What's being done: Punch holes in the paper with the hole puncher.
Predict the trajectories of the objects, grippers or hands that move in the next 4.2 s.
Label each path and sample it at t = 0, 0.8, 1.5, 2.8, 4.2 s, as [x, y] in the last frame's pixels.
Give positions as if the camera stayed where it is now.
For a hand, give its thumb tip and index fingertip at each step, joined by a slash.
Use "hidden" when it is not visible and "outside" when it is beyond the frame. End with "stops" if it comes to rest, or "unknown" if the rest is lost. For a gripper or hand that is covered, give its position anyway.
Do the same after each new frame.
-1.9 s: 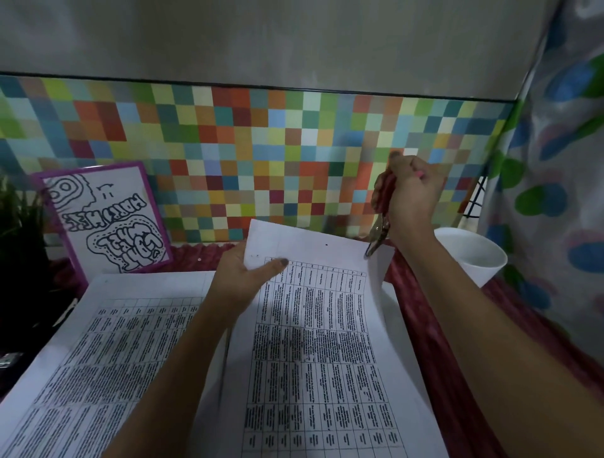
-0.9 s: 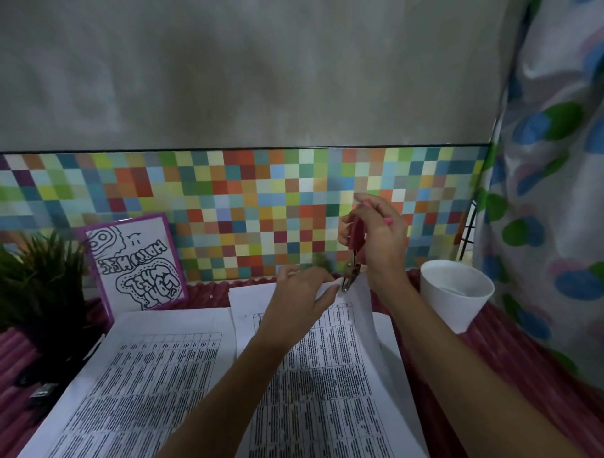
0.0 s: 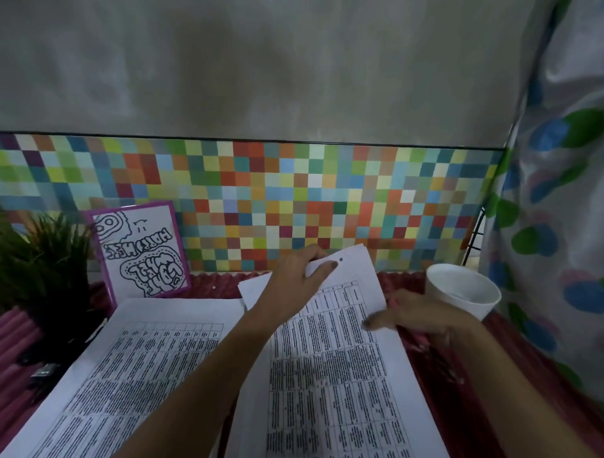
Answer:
pink-handled hole puncher: [442, 354] [411, 291] [337, 250] hidden [312, 292]
printed paper sheet: [326, 364] [330, 245] [203, 207] [146, 391] [137, 385]
printed paper sheet: hidden [316, 409] [316, 409] [316, 409] [303, 358]
left hand: [334, 261]/[330, 267] [275, 249]/[266, 228] [153, 216]/[156, 212] [97, 355]/[103, 339] [260, 307]/[266, 301]
right hand: [364, 326]/[360, 322] [373, 240]/[397, 264] [285, 184]/[299, 205] [297, 299]/[289, 293] [306, 298]/[304, 298]

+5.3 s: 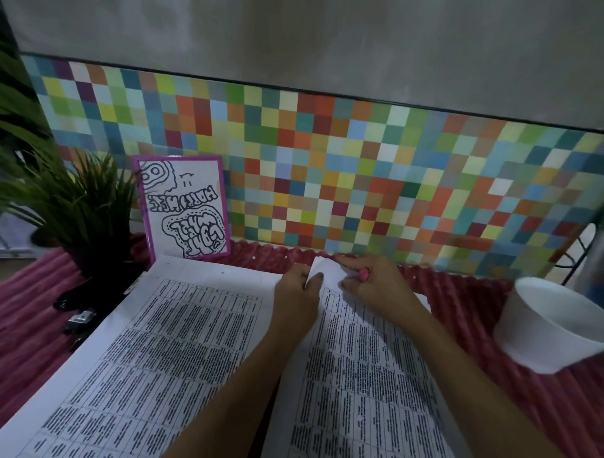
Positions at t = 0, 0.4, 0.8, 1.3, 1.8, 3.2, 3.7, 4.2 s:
pink-handled hole puncher: [364, 275] [359, 279] [360, 276] [387, 263] [357, 257] [360, 214] [358, 218] [355, 220]
left hand: [318, 273]/[317, 285] [326, 273]/[320, 281] [330, 278]/[330, 274] [318, 264]/[315, 252] [321, 260]/[328, 252] [339, 263]/[341, 283] [337, 263]/[338, 282] [334, 265]/[330, 287]
right hand: [339, 282]/[337, 257] [334, 278]/[332, 254] [341, 277]/[333, 246] [372, 276]/[368, 277] [345, 265]/[354, 277] [374, 162]/[362, 163] [381, 156]/[362, 173] [354, 169]/[346, 173]

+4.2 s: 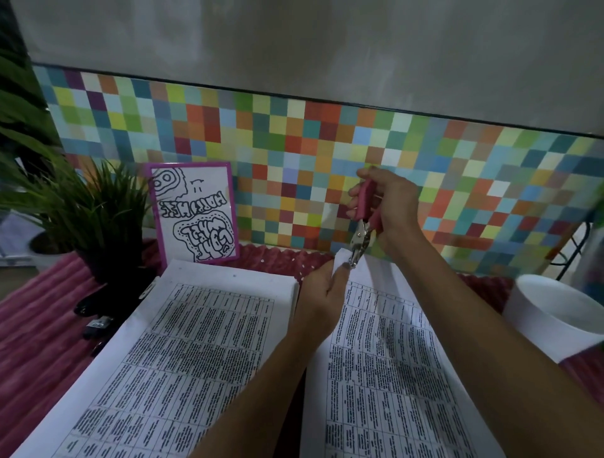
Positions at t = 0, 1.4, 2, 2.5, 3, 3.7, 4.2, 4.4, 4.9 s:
pink-handled hole puncher: [363, 223] [427, 236] [447, 239] [499, 250] [513, 251] [517, 252] [515, 255] [569, 328] outside
printed paper sheet: [382, 370] [382, 370] [391, 377] [383, 380] [383, 381] [390, 383] [380, 372] [385, 370] [402, 299]
left hand: [344, 266]/[342, 288] [348, 262]/[351, 261] [394, 264]/[387, 267] [385, 268]/[383, 277] [379, 266]/[377, 272] [437, 265]/[429, 267] [430, 264]/[419, 264] [425, 249]/[416, 254] [360, 216]/[283, 181]
right hand: [362, 174]/[354, 178] [429, 184]/[417, 190] [423, 183]/[413, 186] [470, 193]/[455, 190] [479, 191]/[473, 201] [485, 204]/[477, 196] [499, 218]/[487, 208] [467, 248]/[461, 229] [482, 252]/[503, 265]

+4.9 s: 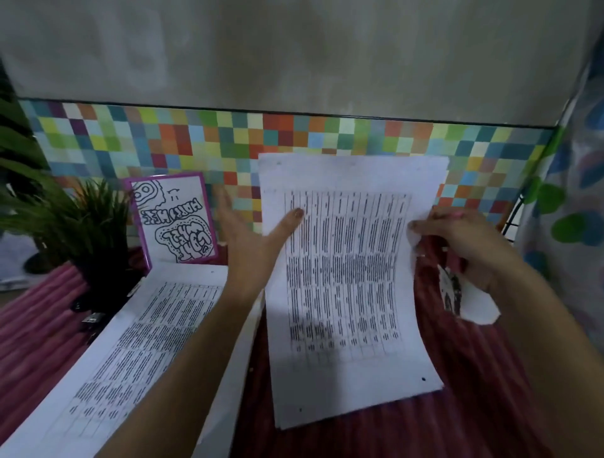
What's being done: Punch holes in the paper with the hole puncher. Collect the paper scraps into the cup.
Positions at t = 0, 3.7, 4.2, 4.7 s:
pink-handled hole puncher: [451, 279] [514, 399] stops
printed paper sheet: [342, 272] [167, 337] stops
right hand: [407, 229]/[421, 237] [255, 359]/[256, 369] [308, 399]/[302, 402] [325, 386]/[321, 394]

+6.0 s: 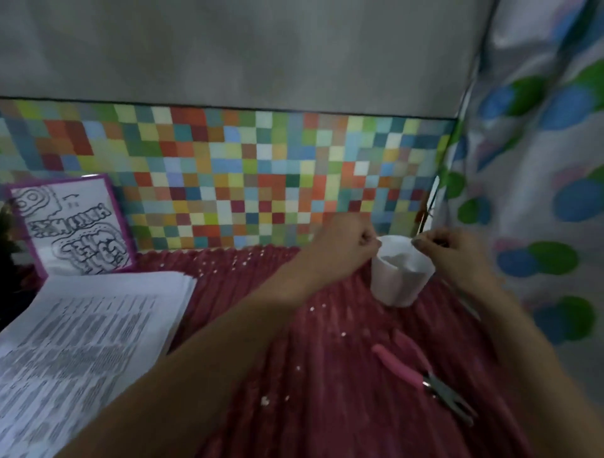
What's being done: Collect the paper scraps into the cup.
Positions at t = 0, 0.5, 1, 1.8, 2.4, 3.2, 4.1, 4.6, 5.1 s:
left hand: [372, 241]/[359, 257] [408, 244]/[394, 243] [262, 320]/[272, 321] [272, 385]/[268, 390] [236, 355]/[232, 364] [197, 381]/[198, 384] [285, 229]/[286, 243] [396, 245]/[403, 251] [370, 247]/[376, 236]
right hand: [415, 238]/[420, 255] [415, 251]/[424, 252] [332, 312]/[325, 306] [304, 361]/[299, 363] [305, 369]/[303, 377] [219, 386]/[213, 391] [396, 242]/[393, 252] [415, 252]/[414, 252] [381, 268]/[369, 255]

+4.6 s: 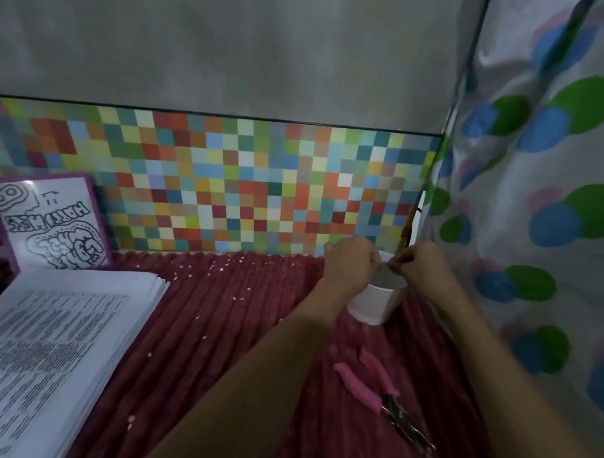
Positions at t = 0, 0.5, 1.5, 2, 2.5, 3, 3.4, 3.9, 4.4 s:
left hand: [371, 260]/[378, 267] [330, 262]/[338, 251] [137, 448]/[123, 442] [96, 352]/[91, 368] [132, 326]/[128, 340] [141, 331]/[156, 325] [280, 211]/[282, 223] [366, 256]/[379, 255] [295, 313]/[290, 320]
right hand: [391, 269]/[390, 269] [345, 284]/[332, 270] [263, 371]/[252, 377] [203, 333]/[202, 335] [204, 310]/[201, 321] [200, 306]/[203, 313] [331, 229]/[330, 244] [382, 264]/[385, 266] [331, 298]/[319, 299]

